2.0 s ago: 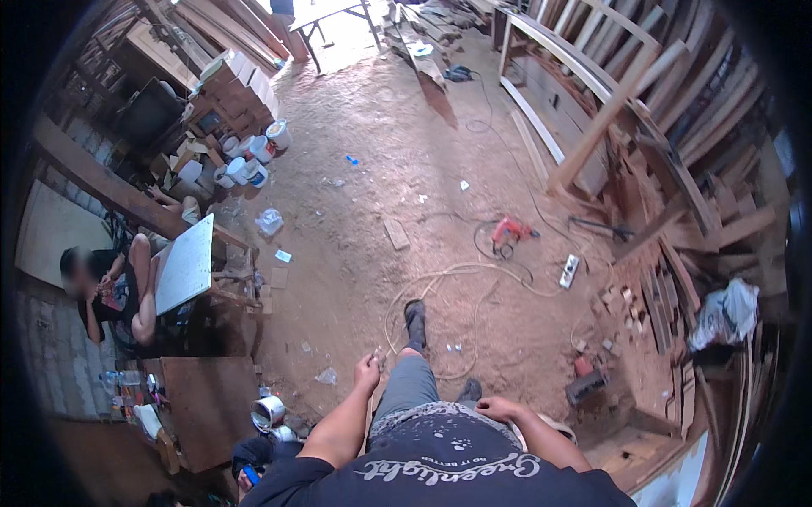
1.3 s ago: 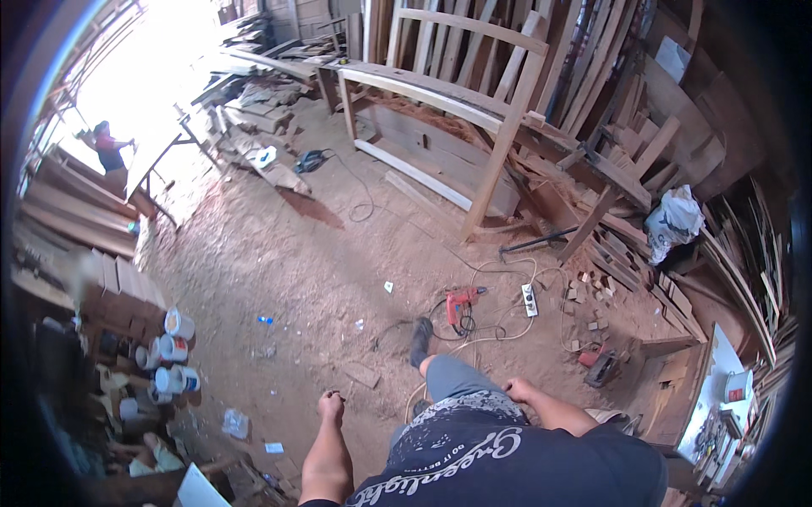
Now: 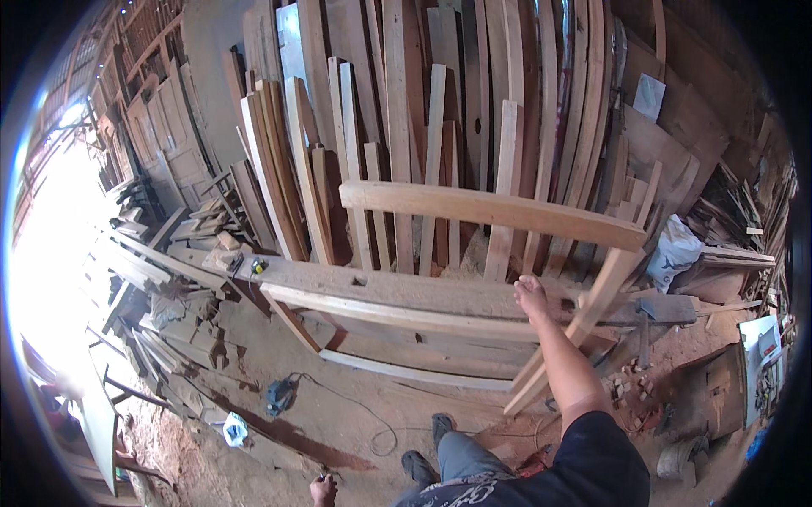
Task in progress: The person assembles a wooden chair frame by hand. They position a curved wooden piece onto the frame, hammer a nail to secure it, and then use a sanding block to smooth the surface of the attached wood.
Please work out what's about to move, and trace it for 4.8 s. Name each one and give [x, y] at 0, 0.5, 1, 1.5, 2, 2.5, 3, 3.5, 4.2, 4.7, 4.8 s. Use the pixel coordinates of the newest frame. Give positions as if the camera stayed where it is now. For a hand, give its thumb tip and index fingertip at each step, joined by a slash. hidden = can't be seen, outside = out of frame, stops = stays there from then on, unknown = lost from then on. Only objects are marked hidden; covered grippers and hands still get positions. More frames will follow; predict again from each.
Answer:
straight wooden plank: [506, 181] [506, 181] [501, 192] [333, 182] [118, 207] [195, 215] [409, 303] [478, 503] outside [381, 505] [373, 499]
left hand: [329, 472]/[330, 475] [315, 463]/[312, 465] [305, 485]/[302, 489] [305, 482]/[304, 485] [248, 435]/[254, 439] [219, 355]/[238, 355] [237, 362]/[258, 353] [282, 430]/[297, 436] [289, 465]/[306, 468] [253, 438]/[274, 445] [251, 430]/[271, 438]
right hand: [516, 283]/[519, 280] [495, 217]/[517, 217] [490, 215]/[509, 214] [369, 222]/[375, 198] [148, 229]/[142, 199] [103, 136]/[135, 79] [430, 273]/[534, 245] [546, 487]/[548, 483] [522, 506]/[510, 504] outside outside/[492, 506]

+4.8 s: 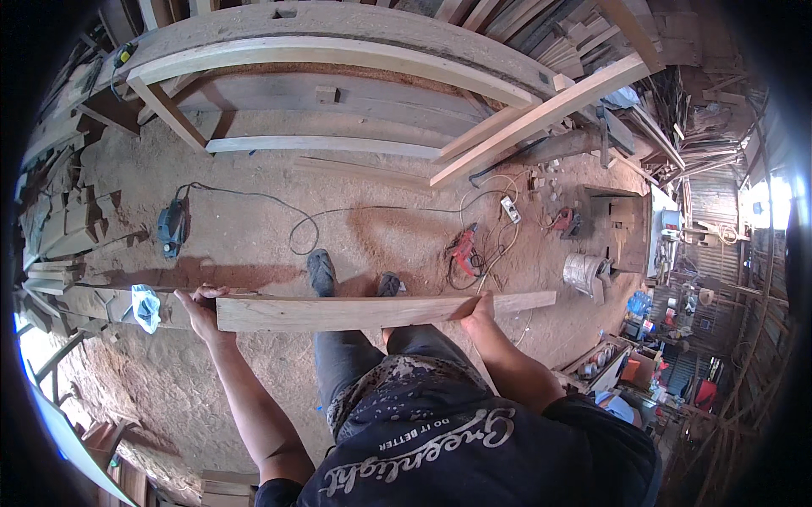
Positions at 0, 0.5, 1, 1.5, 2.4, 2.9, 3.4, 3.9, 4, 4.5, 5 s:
straight wooden plank: [387, 312] [507, 249] [611, 195] [614, 156] [473, 144] [467, 192] [412, 168] [443, 160] [437, 160] [563, 252] [655, 229]
left hand: [178, 291]/[206, 286] [169, 271]/[186, 272] [300, 170]/[292, 156] [703, 164]/[669, 126] unknown
right hand: [486, 288]/[470, 288] [574, 242]/[562, 235] [590, 193]/[595, 188] [548, 185]/[553, 149] [522, 238]/[515, 231] [525, 247]/[518, 245] [485, 248]/[470, 253] [465, 249]/[457, 251] [457, 254]/[452, 261] [464, 262]/[466, 263] [595, 193]/[556, 152]

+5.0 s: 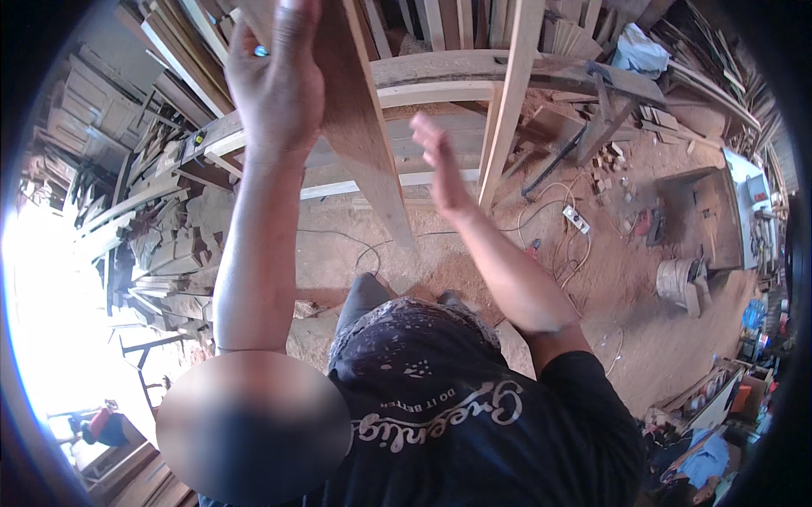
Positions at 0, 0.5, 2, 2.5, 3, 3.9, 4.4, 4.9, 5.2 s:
straight wooden plank: [349, 108] [378, 81] [386, 110] [338, 52] [317, 71] [300, 67] [299, 72] [306, 75] [309, 77]
L-shaped wooden frame with curved rail: [523, 44] [523, 44] [523, 44] [523, 44] [523, 44] outside outside stops
left hand: [271, 3]/[281, 10] [326, 133]/[324, 121] [309, 241]/[308, 238] [311, 194]/[309, 203] [281, 139]/[283, 148] [263, 14]/[268, 19] [265, 7]/[271, 11] stops
right hand: [439, 123]/[418, 112] [380, 75]/[399, 66] [400, 88]/[431, 89] [338, 38]/[356, 46] [313, 51]/[329, 56] [292, 46]/[306, 47] [289, 45]/[308, 44] [296, 46]/[318, 47] [298, 42]/[319, 48]

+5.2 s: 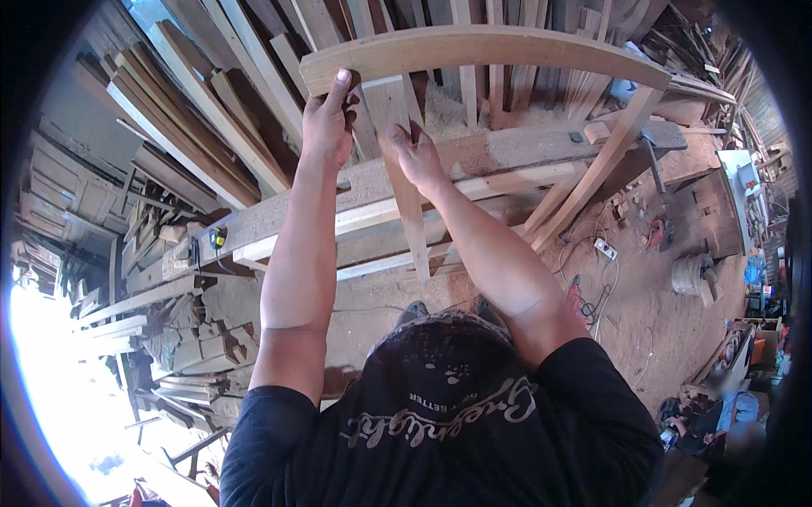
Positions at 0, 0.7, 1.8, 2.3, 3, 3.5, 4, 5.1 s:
straight wooden plank: [402, 177] [397, 174] [398, 166] [372, 174] [347, 160] [359, 192] [381, 226] [458, 167]
L-shaped wooden frame with curved rail: [492, 46] [484, 46] [462, 80] [442, 78] [449, 70] [449, 67] [453, 62] [496, 53]
left hand: [344, 73]/[345, 76] [364, 84]/[349, 70] [296, 116]/[297, 112] [282, 133]/[272, 132] [319, 116]/[310, 110] [337, 117]/[323, 118] [386, 100]/[351, 86] [366, 102]/[355, 97]
right hand: [389, 130]/[398, 131] [411, 127]/[414, 127] [598, 159]/[621, 155] [588, 161]/[610, 157] [593, 157]/[617, 150] [593, 150]/[613, 142] [569, 134]/[585, 127] [611, 154]/[622, 144]

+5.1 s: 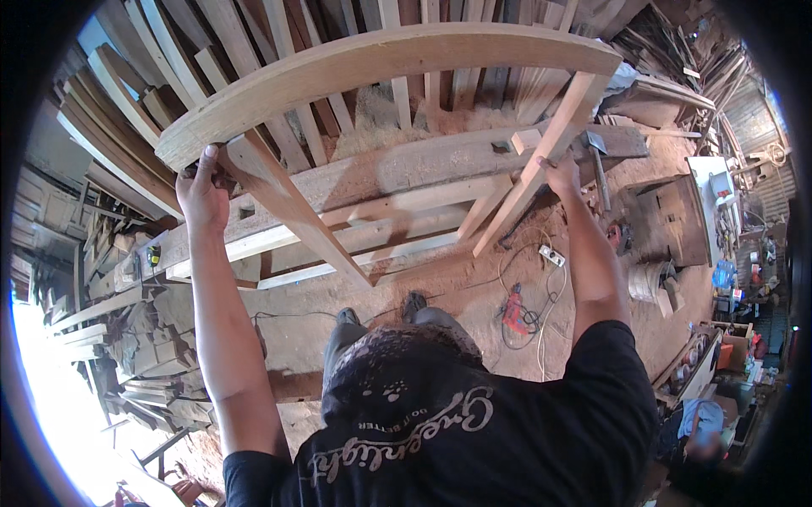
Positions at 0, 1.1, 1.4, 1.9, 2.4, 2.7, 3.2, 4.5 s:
straight wooden plank: [294, 209] [297, 200] [293, 200] [292, 197] stops
L-shaped wooden frame with curved rail: [393, 53] [356, 58] [338, 62] [338, 63] [355, 51] stops
hatchet with wooden handle: [598, 157] [598, 157] [598, 157] [598, 157] [598, 157] [598, 157] [598, 157] [668, 108]
long steel nail: hidden hidden hidden hidden [142, 86] [217, 50] [210, 50] [198, 63]
left hand: [209, 150]/[208, 141] [227, 131]/[223, 117] [232, 130]/[225, 111] [234, 134]/[223, 112] [143, 95]/[160, 66] [217, 40]/[228, 27] [219, 51]/[225, 64] [208, 63]/[216, 71]
right hand: [542, 161]/[559, 149] [273, 160]/[290, 131] [275, 153]/[288, 132] [274, 154]/[287, 134] [366, 236]/[367, 225] [392, 266]/[393, 261] [411, 286]/[410, 285] [650, 123]/[644, 117]

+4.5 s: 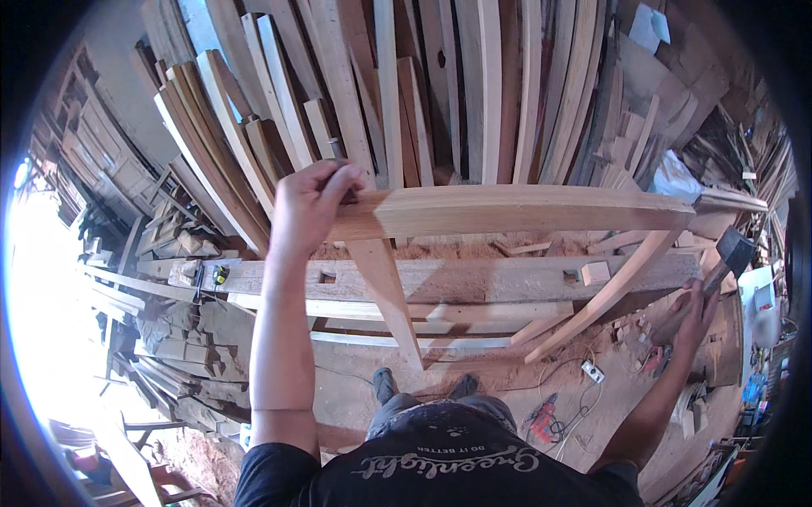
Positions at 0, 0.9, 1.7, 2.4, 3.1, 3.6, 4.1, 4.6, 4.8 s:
hatchet with wooden handle: [721, 266] [415, 14] [410, 35] [445, 156] [497, 354] [482, 364] [460, 375] stops
long steel nail: [340, 160] [363, 150] [362, 161] [359, 174] stops
left hand: [352, 167]/[355, 173] [371, 168]/[366, 175] [373, 175]/[366, 181] [336, 183]/[308, 149] [381, 232]/[372, 209] [380, 231]/[371, 209] [378, 231]/[370, 207] [373, 231]/[365, 207] [371, 231]/[367, 210]
right hand: [703, 282]/[700, 271] [376, 48]/[412, 23] [352, 70]/[384, 35] [420, 189]/[430, 189] [488, 373]/[483, 366] [472, 382]/[469, 376] [449, 395]/[450, 390] [442, 399]/[452, 385] [442, 402]/[452, 388]

